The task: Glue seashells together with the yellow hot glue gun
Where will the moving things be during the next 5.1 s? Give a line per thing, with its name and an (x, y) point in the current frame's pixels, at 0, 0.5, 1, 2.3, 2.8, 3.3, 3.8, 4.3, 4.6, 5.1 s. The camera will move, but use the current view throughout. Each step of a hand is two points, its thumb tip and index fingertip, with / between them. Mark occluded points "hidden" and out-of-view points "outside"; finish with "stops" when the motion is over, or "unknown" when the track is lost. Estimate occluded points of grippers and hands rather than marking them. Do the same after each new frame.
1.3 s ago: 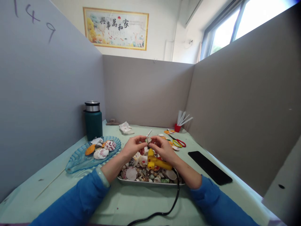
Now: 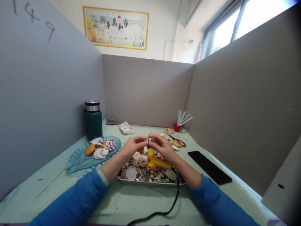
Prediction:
right hand: (150, 143)/(148, 138) (150, 144)/(148, 139) (150, 144)/(149, 140) (149, 145)/(147, 142) (150, 143)/(149, 143) stops

